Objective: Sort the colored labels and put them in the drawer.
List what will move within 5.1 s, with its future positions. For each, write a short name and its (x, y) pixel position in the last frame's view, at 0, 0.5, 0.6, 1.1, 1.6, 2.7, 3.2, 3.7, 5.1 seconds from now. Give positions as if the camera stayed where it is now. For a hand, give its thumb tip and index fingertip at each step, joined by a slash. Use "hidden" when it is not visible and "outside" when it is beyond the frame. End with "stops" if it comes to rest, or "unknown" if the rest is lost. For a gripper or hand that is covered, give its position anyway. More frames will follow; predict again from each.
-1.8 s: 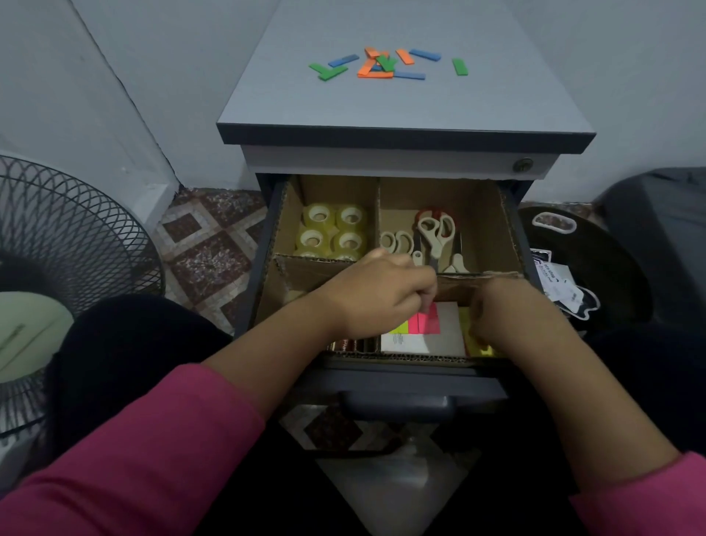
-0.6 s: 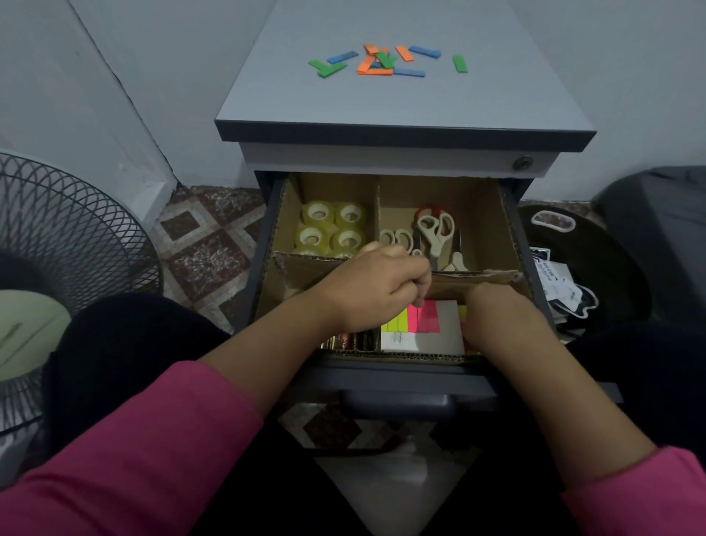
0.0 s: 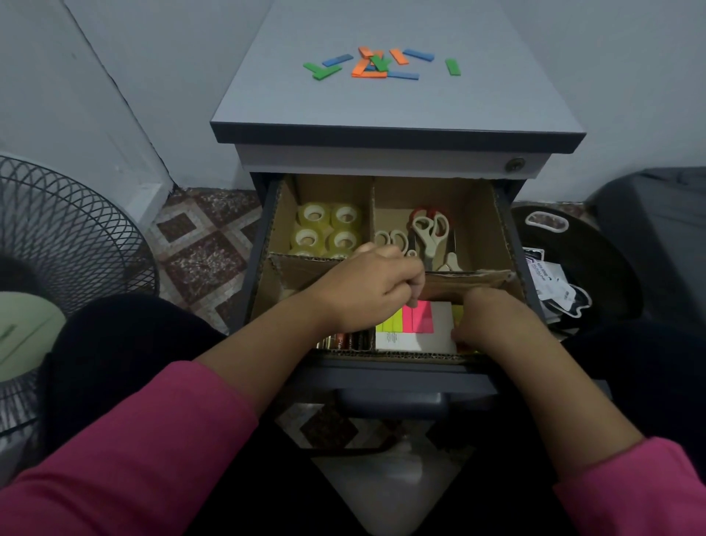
pink label strip: hidden hidden hidden hidden hidden (459, 313) (428, 319) stops
left hand: (405, 283)/(416, 297) (405, 288)/(412, 299) (406, 287)/(411, 299) (407, 287)/(413, 299) (407, 289)/(411, 301) (408, 286)/(413, 297) (419, 301)/(427, 305) (420, 308)/(421, 312) (393, 265)/(412, 275)
right hand: (461, 323)/(464, 316) (464, 321)/(464, 315) (464, 320)/(464, 314) (456, 311)/(463, 313) (460, 306)/(466, 308) (462, 307)/(463, 311) (429, 323)/(433, 326) (427, 334)/(421, 305) (474, 314)/(468, 314)

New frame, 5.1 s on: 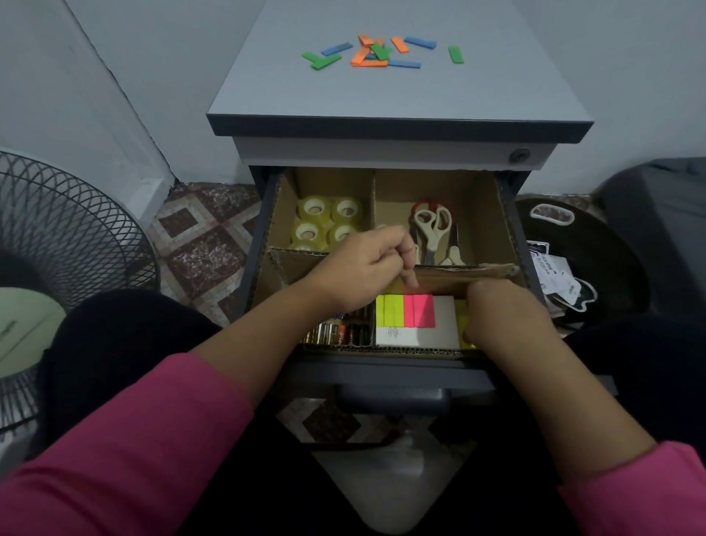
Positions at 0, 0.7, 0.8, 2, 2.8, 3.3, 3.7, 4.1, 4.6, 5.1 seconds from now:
left hand: (394, 259)/(414, 270) (397, 260)/(413, 272) (396, 261)/(412, 271) (397, 264)/(412, 275) (411, 310)/(418, 304) (418, 310)/(427, 303) (418, 310)/(428, 302) (417, 308)/(421, 306) (416, 307)/(420, 304) (421, 305)/(428, 298)
right hand: (477, 309)/(471, 309) (480, 309)/(472, 308) (479, 308)/(471, 309) (434, 317)/(438, 315) (433, 326)/(418, 298) (425, 323)/(420, 306) (422, 320)/(419, 305) (432, 324)/(427, 294) stops

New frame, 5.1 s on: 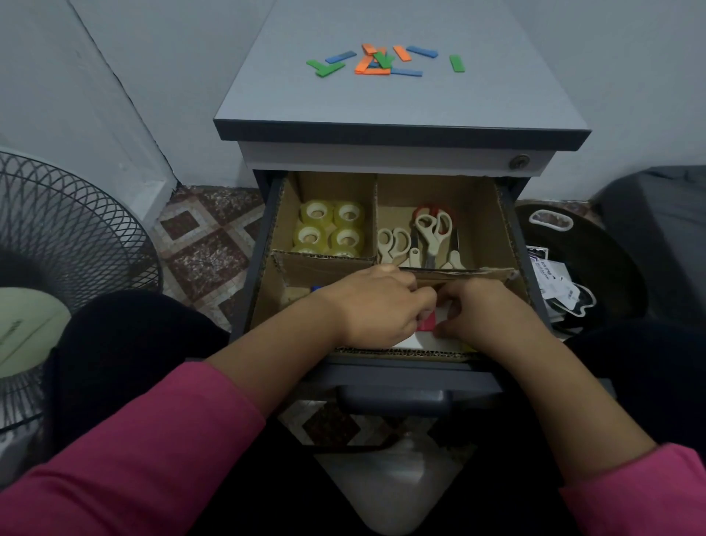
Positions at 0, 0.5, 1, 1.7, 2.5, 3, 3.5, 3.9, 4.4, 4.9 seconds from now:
left hand: (422, 308)/(429, 301) (421, 308)/(428, 302) (421, 309)/(426, 305) (407, 292)/(419, 298) (411, 314)/(416, 315) (409, 304)/(417, 310) (407, 238)/(434, 242) (382, 87)/(390, 79) (368, 63)/(355, 55) (356, 67)/(350, 78)
right hand: (430, 328)/(426, 302) (431, 327)/(429, 302) (424, 324)/(420, 307) (442, 320)/(430, 307) (417, 324)/(429, 312) (423, 309)/(424, 305) (444, 233)/(435, 233) (444, 94)/(435, 93) (433, 49)/(423, 60) (430, 48)/(425, 57)

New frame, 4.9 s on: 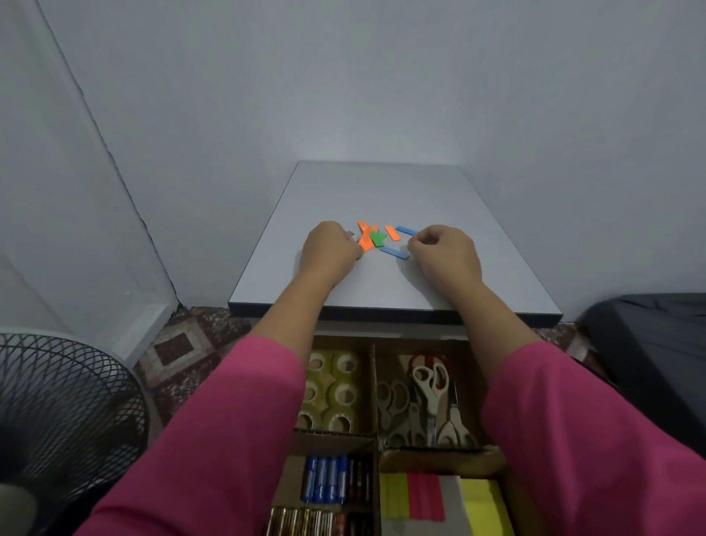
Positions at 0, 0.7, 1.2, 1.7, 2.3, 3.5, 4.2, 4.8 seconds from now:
orange label strip: (392, 233) (390, 230) (390, 232) (395, 219) stops
orange label strip: (368, 244) (377, 269) stops
orange label strip: (365, 238) (376, 264) stops
orange label strip: (363, 225) (363, 225) (369, 229) (368, 224) (367, 207) (364, 229) (371, 243) (378, 255)
orange label strip: (374, 229) (374, 229) (374, 229) (374, 229) (374, 229) (362, 236) (364, 241) (380, 257)
green label strip: (376, 239) (376, 239) (369, 238) (357, 240) (331, 256) stops
left hand: (355, 248)/(349, 254) (360, 248)/(353, 248) (355, 224)/(353, 226) (351, 224)/(350, 223) (348, 210)/(354, 211) (359, 233)/(352, 228) (359, 231)/(353, 224) (373, 262)/(363, 251)
right hand: (416, 238)/(412, 242) (402, 229)/(394, 231) (405, 231)/(404, 231) (411, 222)/(407, 222) stops

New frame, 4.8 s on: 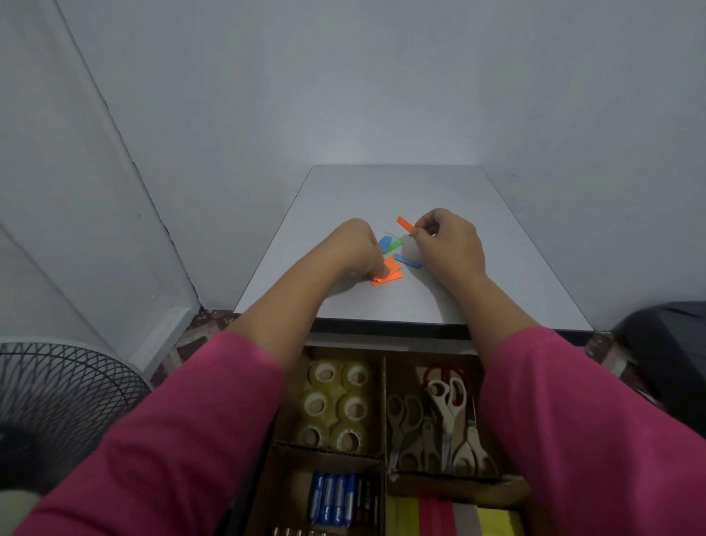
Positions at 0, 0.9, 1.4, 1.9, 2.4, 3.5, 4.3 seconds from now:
orange label strip: (406, 224) (400, 263) (396, 289) (495, 519) outside hidden hidden
orange label strip: (388, 277) (383, 283) (395, 297) (494, 516) outside hidden hidden
orange label strip: (389, 272) (381, 281) (395, 295) (493, 515) outside hidden hidden
orange label strip: (389, 263) (373, 250) (383, 261) (402, 405) (403, 407) hidden hidden
orange label strip: (390, 265) (375, 251) (385, 262) (406, 404) (408, 406) hidden hidden
left hand: (384, 271)/(374, 259) (367, 251)/(371, 256) (376, 266)/(377, 264) (397, 414)/(405, 407) (399, 415)/(403, 407) outside (436, 508)/(452, 508)
right hand: (421, 229)/(417, 228) (386, 274)/(389, 271) (401, 290)/(404, 286) (516, 528)/(512, 532) (516, 534)/(506, 517) (551, 493)/(537, 493) (507, 530)/(505, 528)

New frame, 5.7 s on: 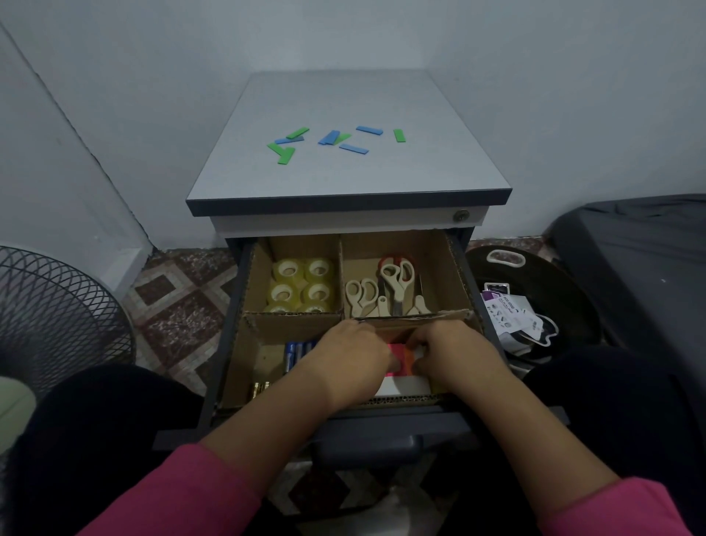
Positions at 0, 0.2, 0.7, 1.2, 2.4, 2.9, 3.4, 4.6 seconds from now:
left hand: (380, 351)/(402, 354) (379, 350)/(401, 355) (382, 348)/(422, 344) (383, 351)/(417, 348) (384, 352)/(418, 348) (384, 350)/(421, 343) (383, 351)/(421, 345) (389, 341)/(394, 345)
right hand: (414, 361)/(399, 343) (413, 364)/(398, 346) (442, 347)/(435, 354) (424, 346)/(428, 353) (427, 355)/(426, 361) (425, 359)/(426, 360) (422, 358)/(425, 360) (438, 346)/(440, 357)

